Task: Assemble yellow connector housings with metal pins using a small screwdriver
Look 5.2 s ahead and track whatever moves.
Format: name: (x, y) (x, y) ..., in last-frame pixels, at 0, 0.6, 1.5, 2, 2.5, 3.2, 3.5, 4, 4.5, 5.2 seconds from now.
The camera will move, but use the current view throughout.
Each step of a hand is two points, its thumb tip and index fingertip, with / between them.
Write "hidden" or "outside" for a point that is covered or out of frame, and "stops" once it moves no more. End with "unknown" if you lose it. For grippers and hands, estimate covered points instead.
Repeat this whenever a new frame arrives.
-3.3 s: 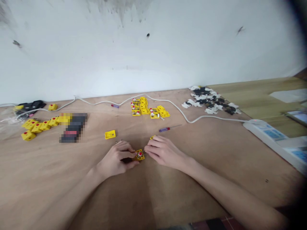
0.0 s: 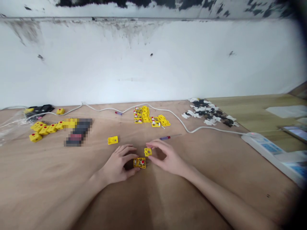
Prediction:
small yellow inner plate: (148, 152) (141, 162) stops
small purple and red screwdriver: (167, 137) (167, 137) (167, 137) (163, 140) (161, 149) (151, 155) (158, 150) (159, 153) (157, 151) (153, 152)
left hand: (138, 169)/(140, 159) (138, 169)/(140, 158) (119, 150)/(124, 146) (121, 147)/(124, 148) (129, 157)/(133, 156) (135, 169)/(139, 159) (136, 167)/(140, 156) (141, 162)/(143, 161) (143, 167)/(144, 155) (145, 170)/(145, 161)
right hand: (151, 156)/(146, 146) (143, 167)/(139, 147) (164, 139)/(158, 134) (162, 143)/(163, 135) (160, 152)/(165, 145) (150, 158)/(151, 152) (158, 153)/(162, 147) (159, 156)/(164, 149) (159, 154)/(163, 147) (155, 155)/(156, 146)

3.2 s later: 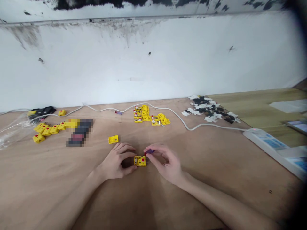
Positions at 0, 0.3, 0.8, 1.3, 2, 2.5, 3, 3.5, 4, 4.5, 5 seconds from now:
small purple and red screwdriver: (149, 152) (155, 147) (155, 150) (154, 149) (150, 150) (145, 153) (147, 150) (145, 149) (140, 149) (137, 152) (140, 150)
left hand: (135, 167)/(139, 157) (137, 165)/(140, 155) (141, 160)/(143, 160) (143, 165)/(144, 153) (145, 168)/(145, 159) stops
right hand: (149, 156)/(150, 150) (157, 151)/(161, 145) (158, 153)/(163, 147) (158, 152)/(162, 145) (154, 153)/(155, 144) (153, 153)/(148, 149) (151, 152)/(148, 144) (150, 149)/(144, 141) (146, 148)/(138, 143) (145, 148)/(132, 147) (159, 146)/(145, 152)

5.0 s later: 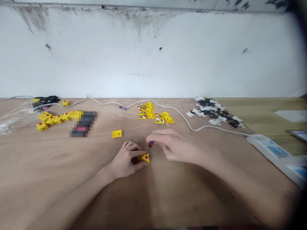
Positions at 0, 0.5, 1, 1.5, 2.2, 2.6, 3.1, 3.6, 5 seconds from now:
yellow connector base with metal pins: (143, 158) (143, 158) (143, 159) (143, 159) (143, 159) (143, 159) (143, 159) (143, 159) (138, 149)
small yellow inner plate: (146, 158) (146, 157) (145, 158) (145, 158) (145, 158) (145, 158) (145, 158) (145, 158) (139, 148)
small purple and red screwdriver: (150, 144) (151, 145) (146, 133) (136, 136) (141, 128) (140, 127) (139, 129) (132, 136) (147, 137)
left hand: (148, 165)/(149, 155) (149, 165)/(150, 156) (122, 144)/(126, 139) (122, 144)/(127, 141) (123, 134)/(125, 135) (120, 133)/(122, 133) (119, 132)/(122, 133) (115, 129)/(119, 130) (138, 154)/(139, 147)
right hand: (164, 143)/(151, 148) (153, 146)/(162, 146) (145, 131)/(144, 135) (137, 135)/(134, 136) (147, 125)/(143, 125) (147, 125)/(143, 125) (145, 127)/(142, 126) (136, 143)/(133, 134) (146, 139)/(140, 134)

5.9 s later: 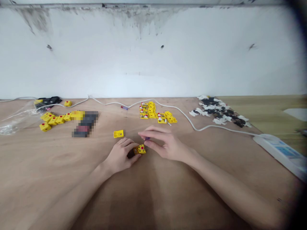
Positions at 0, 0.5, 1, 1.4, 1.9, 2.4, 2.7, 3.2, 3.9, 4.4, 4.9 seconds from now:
yellow housing cover: (118, 134) (118, 134) (118, 134) (118, 134) (118, 134) (118, 134) (123, 133) (128, 133) (141, 148) stops
small purple and red screwdriver: (146, 139) (145, 136) (144, 139) (145, 142) (146, 137) (144, 142) (146, 135) (151, 125) (145, 138) stops
left hand: (140, 155)/(141, 147) (140, 155)/(141, 148) (140, 155)/(141, 148) (140, 155)/(142, 146) (140, 154)/(142, 147) (140, 155)/(141, 147) (131, 144)/(133, 132) (124, 132)/(127, 134) (137, 156)/(138, 145) stops
right hand: (146, 143)/(138, 135) (144, 140)/(137, 131) (143, 143)/(134, 135) (144, 143)/(133, 136) (145, 140)/(136, 134) (144, 143)/(137, 137) (144, 140)/(140, 131) (147, 135)/(139, 130) (142, 152)/(138, 146) (142, 153)/(139, 146) (142, 154)/(140, 148)

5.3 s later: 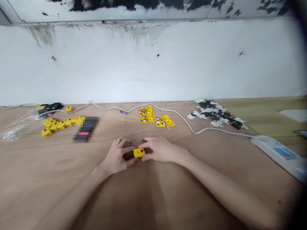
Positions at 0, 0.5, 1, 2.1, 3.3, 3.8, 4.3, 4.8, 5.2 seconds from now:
small purple and red screwdriver: (144, 141) (150, 127) (145, 132) (143, 133) (141, 136) (141, 137) (139, 140) (140, 143) (142, 137)
left hand: (137, 159)/(138, 150) (137, 159)/(138, 149) (137, 159)/(138, 149) (132, 149)/(134, 149) (139, 158)/(140, 149) stops
right hand: (142, 158)/(138, 150) (146, 129)/(146, 125) (145, 128)/(148, 128) (139, 138)/(136, 129) (139, 139)/(134, 131) (138, 141)/(133, 132) (140, 143)/(132, 136) (140, 144)/(130, 137) (140, 140)/(132, 131)

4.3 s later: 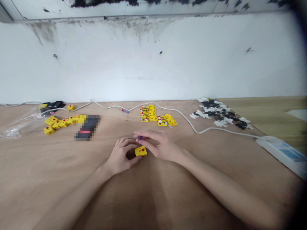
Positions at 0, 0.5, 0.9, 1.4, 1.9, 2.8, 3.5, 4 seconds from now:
small purple and red screwdriver: (140, 139) (142, 142) (143, 136) (145, 137) (143, 138) (140, 146) hidden hidden
right hand: (141, 142)/(133, 134) (141, 143)/(131, 135) (142, 139)/(134, 130) (141, 139)/(134, 132) (143, 137)/(134, 135) (145, 140)/(145, 144) (146, 149)/(149, 149) (146, 150)/(147, 150)

